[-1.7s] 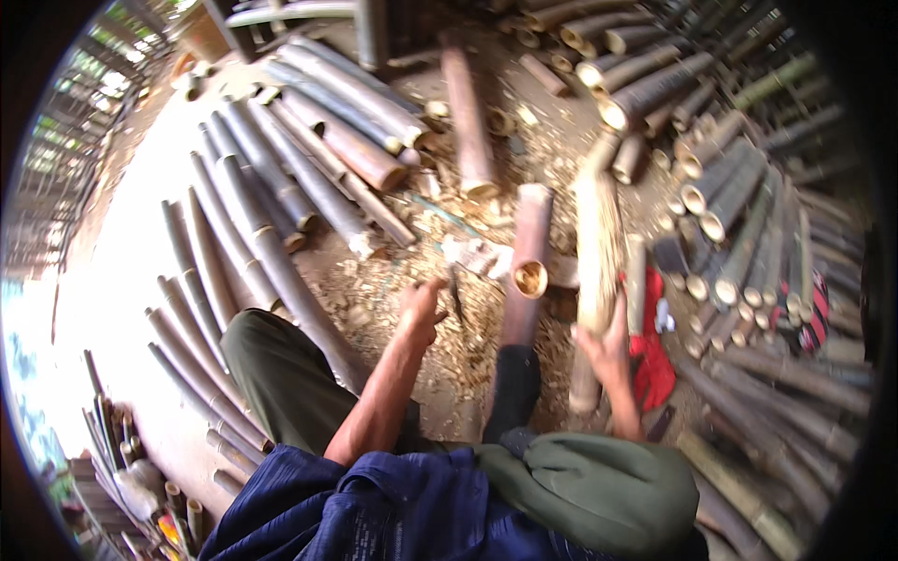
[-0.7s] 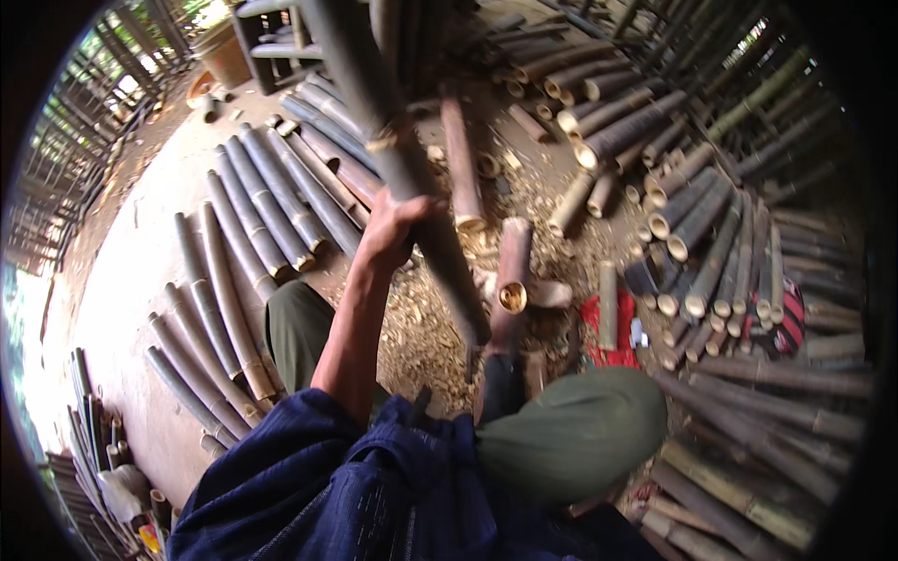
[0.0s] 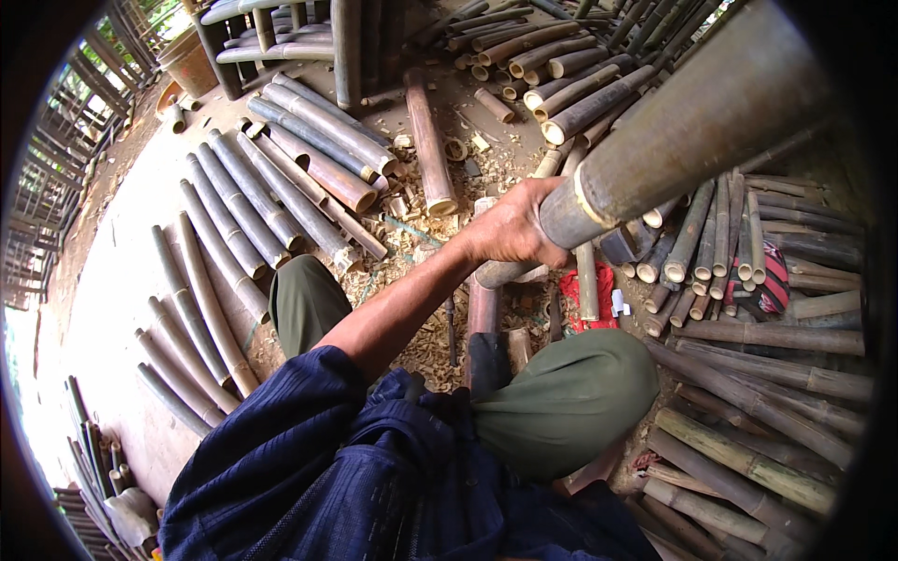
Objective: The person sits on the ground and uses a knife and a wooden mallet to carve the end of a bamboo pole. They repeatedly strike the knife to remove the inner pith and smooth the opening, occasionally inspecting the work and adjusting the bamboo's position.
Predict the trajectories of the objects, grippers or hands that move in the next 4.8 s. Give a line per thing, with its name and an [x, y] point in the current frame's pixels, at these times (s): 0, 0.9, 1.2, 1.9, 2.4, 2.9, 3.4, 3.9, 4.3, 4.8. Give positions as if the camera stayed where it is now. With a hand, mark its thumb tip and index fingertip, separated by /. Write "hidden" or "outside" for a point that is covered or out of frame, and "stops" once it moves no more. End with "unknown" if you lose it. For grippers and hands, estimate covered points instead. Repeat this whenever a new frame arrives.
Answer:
long dark bamboo pole: [589, 203] [619, 231] [606, 227] [568, 215] [492, 203] [471, 236] [355, 225] [338, 275] stops
frayed wooden mallet club: [521, 351] hidden hidden [541, 317] [513, 353] stops
curved carving knife with black-wrapped handle: hidden hidden hidden hidden [580, 366] [580, 366] [576, 351] [485, 336] [472, 307] [484, 333]
left hand: [567, 261]/[586, 208] [570, 281]/[602, 244] [560, 282]/[596, 239] [536, 293]/[525, 226] [536, 276]/[517, 227] [511, 285]/[500, 220] [372, 239]/[361, 240] [452, 356]/[434, 322] [434, 312]/[430, 299] [472, 361]/[452, 351]

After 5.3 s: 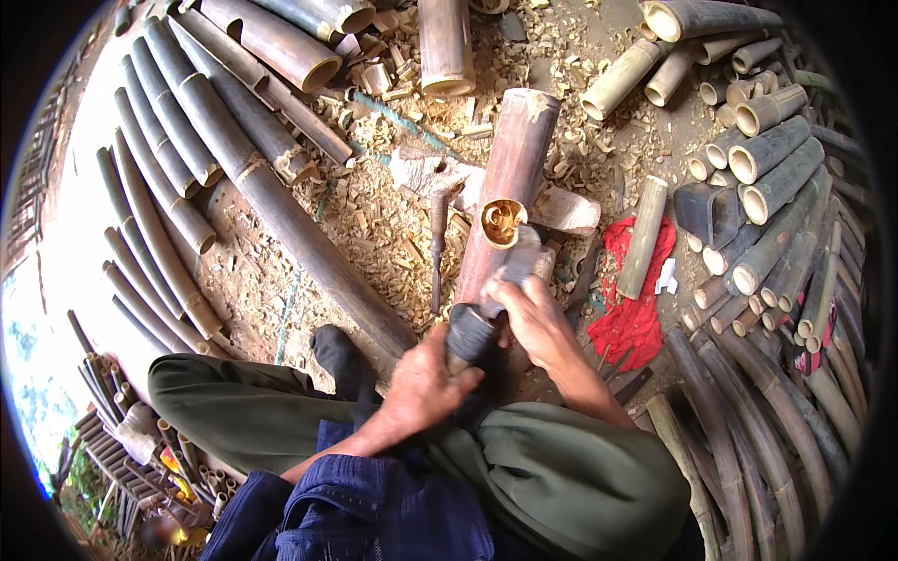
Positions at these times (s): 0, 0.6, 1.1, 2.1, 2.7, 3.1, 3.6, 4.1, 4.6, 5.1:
curved carving knife with black-wrapped handle: [484, 311] [490, 246] [517, 278] [554, 255] [529, 311] [550, 238] [532, 262] [475, 317] [425, 258] [488, 309]
left hand: [477, 372]/[452, 337] [451, 254]/[448, 250] [503, 380]/[520, 366] [594, 277]/[611, 181] [492, 338]/[570, 304] [576, 275]/[636, 216] [567, 300]/[604, 213] [405, 350]/[407, 303] [367, 281]/[363, 263] [472, 365]/[454, 328]
right hand: [492, 283]/[490, 292] [511, 230]/[485, 220] [509, 295]/[498, 293] [585, 262]/[579, 238] [489, 320]/[513, 279] [565, 243]/[577, 217] [549, 288]/[542, 262] [500, 281]/[473, 281] [471, 240]/[443, 245] [495, 272]/[488, 286]

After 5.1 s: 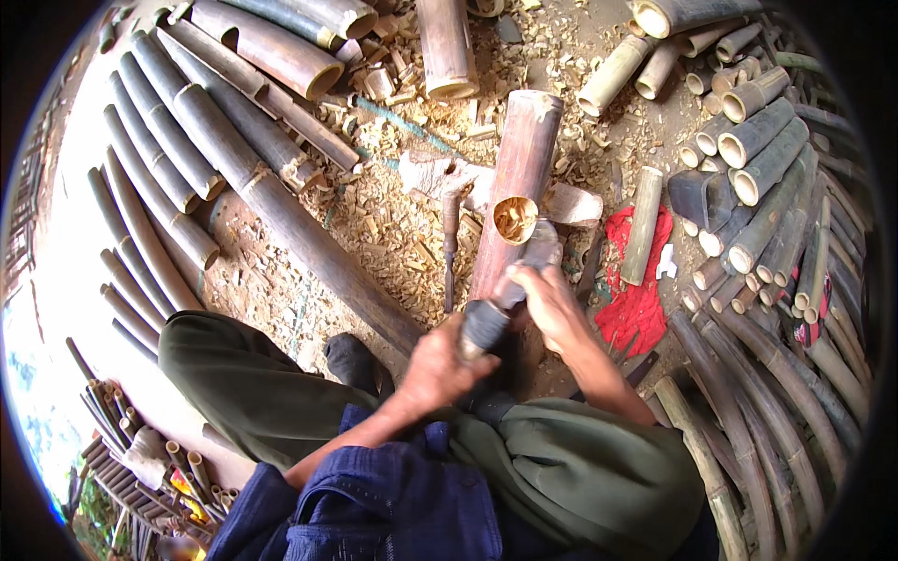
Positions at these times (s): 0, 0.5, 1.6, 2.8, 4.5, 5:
long dark bamboo pole: [288, 224] [288, 224] [288, 224] [299, 204] [751, 547] [769, 524]
curved carving knife with black-wrapped handle: [498, 306] [504, 220] [562, 228] [616, 344] stops
left hand: [493, 360]/[472, 326] [455, 227]/[446, 231] [596, 255]/[595, 173] [303, 189]/[296, 182] [693, 517]/[783, 475] [698, 514]/[798, 464]
right hand: [510, 268]/[503, 282] [509, 216]/[480, 213] [573, 231]/[569, 219] [586, 327]/[607, 323] unknown

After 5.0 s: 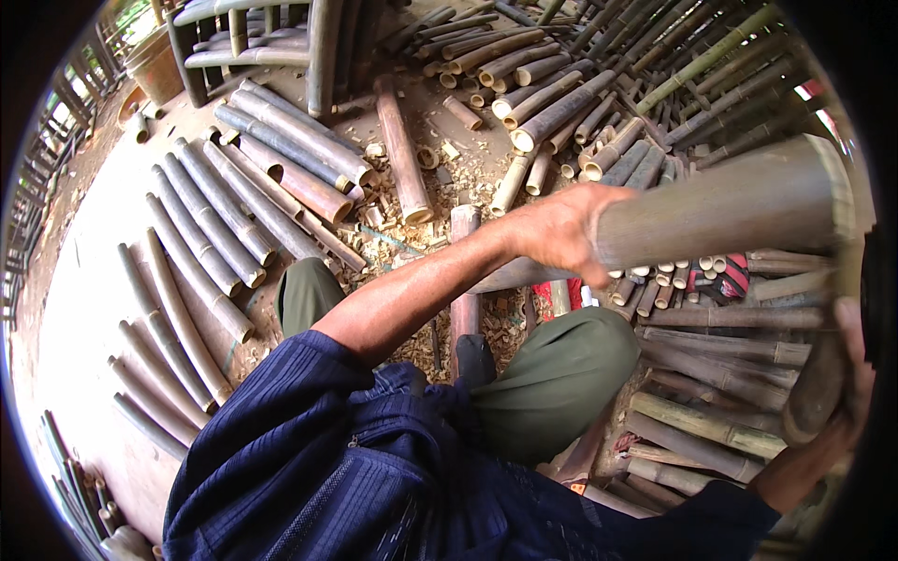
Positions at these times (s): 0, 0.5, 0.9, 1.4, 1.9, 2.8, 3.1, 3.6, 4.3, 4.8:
long dark bamboo pole: [617, 236] [617, 237] [584, 239] [490, 199] [452, 264] [309, 247] [328, 241] [285, 242] stops
frayed wooden mallet club: [853, 350] [860, 302] [826, 238] [523, 343] [489, 360] [508, 358] stops
curved carving knife with black-wrapped handle: [573, 361] [573, 361] [573, 361] [573, 361] [573, 361] [574, 371] [557, 336] [506, 286] [479, 241] [505, 307]
left hand: [603, 282]/[633, 232] [596, 280]/[621, 234] [545, 298]/[565, 215] [543, 279]/[523, 216] [523, 291]/[510, 235] [342, 233]/[320, 233] [374, 259]/[346, 232] [529, 313]/[547, 281] [497, 256]/[474, 207] [522, 331]/[542, 266]

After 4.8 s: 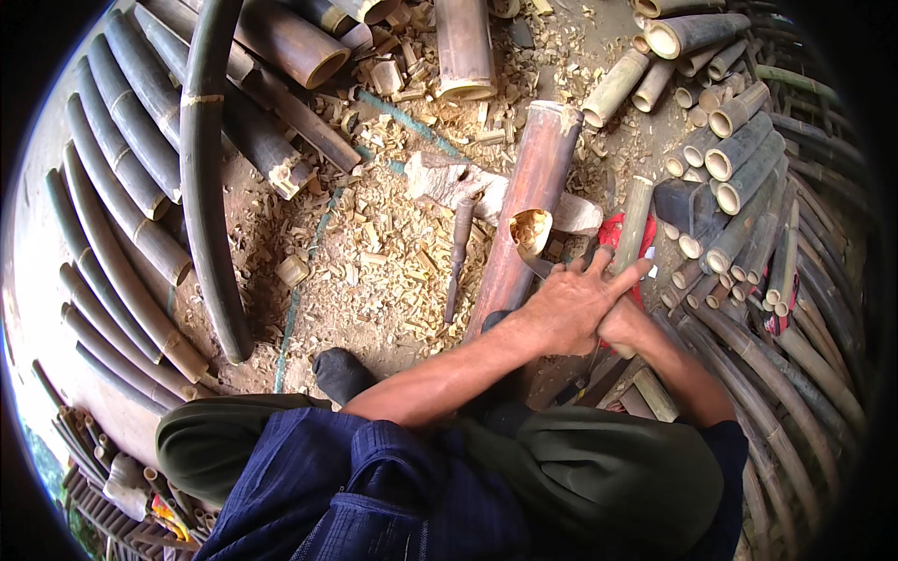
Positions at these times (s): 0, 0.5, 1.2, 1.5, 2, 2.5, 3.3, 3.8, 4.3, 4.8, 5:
frayed wooden mallet club: [543, 339] [543, 339] [543, 339] [543, 339] [543, 339] [543, 339] [543, 339] [543, 339] [540, 327] [630, 319] [666, 306]
curved carving knife with black-wrapped handle: [568, 288] [524, 309] [620, 205] [581, 297] [565, 263] [568, 274] [519, 321] [607, 341] [597, 355] stops
narrow metal chisel: [457, 257] [457, 257] [457, 257] [457, 257] [457, 257] [457, 257] [457, 257] [437, 248] [444, 197] [479, 198] [481, 212]
left hand: [578, 329]/[644, 257] [513, 341]/[567, 323] [592, 227]/[592, 145] [579, 323]/[612, 253] [605, 289]/[631, 201] [544, 341]/[588, 260] [483, 366]/[464, 335] [454, 234]/[435, 224] [406, 141]/[440, 132] [502, 183]/[488, 166] [523, 187]/[516, 193]
right hand: [567, 317]/[567, 275] [512, 322]/[527, 278] [575, 206]/[584, 216] [539, 303]/[534, 268] [589, 281]/[579, 253] [535, 312]/[518, 282] [513, 277]/[501, 295] [598, 309]/[604, 323] [498, 355]/[527, 343] [591, 368]/[609, 315] [634, 356]/[637, 287]

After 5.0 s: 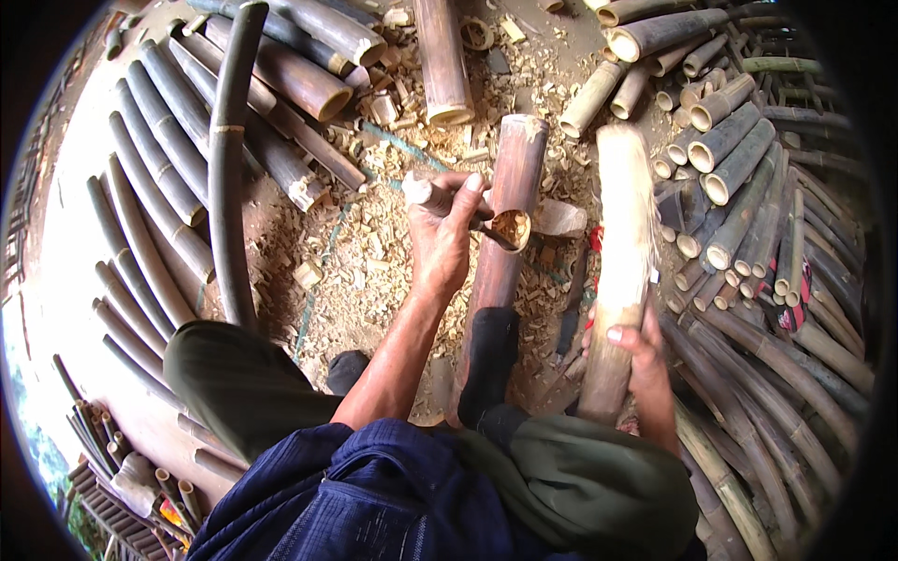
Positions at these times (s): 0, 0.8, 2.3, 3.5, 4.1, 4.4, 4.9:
frayed wooden mallet club: [622, 266] [553, 179] [511, 190] [491, 198] [527, 175] [521, 169] [503, 155]
narrow metal chisel: [456, 210] [471, 235] [492, 224] hidden [478, 242] [474, 247] [494, 240]
left hand: [484, 182]/[484, 191] [472, 195]/[481, 214] [523, 191]/[513, 164] [546, 215]/[540, 195] [510, 225]/[524, 237] [500, 225]/[517, 235] [514, 225]/[520, 222]
right hand: [615, 335]/[620, 276] [586, 307]/[593, 145] [620, 303]/[577, 214] [616, 295]/[547, 231] [629, 317]/[631, 242] [622, 325]/[639, 246] [607, 319]/[608, 248]

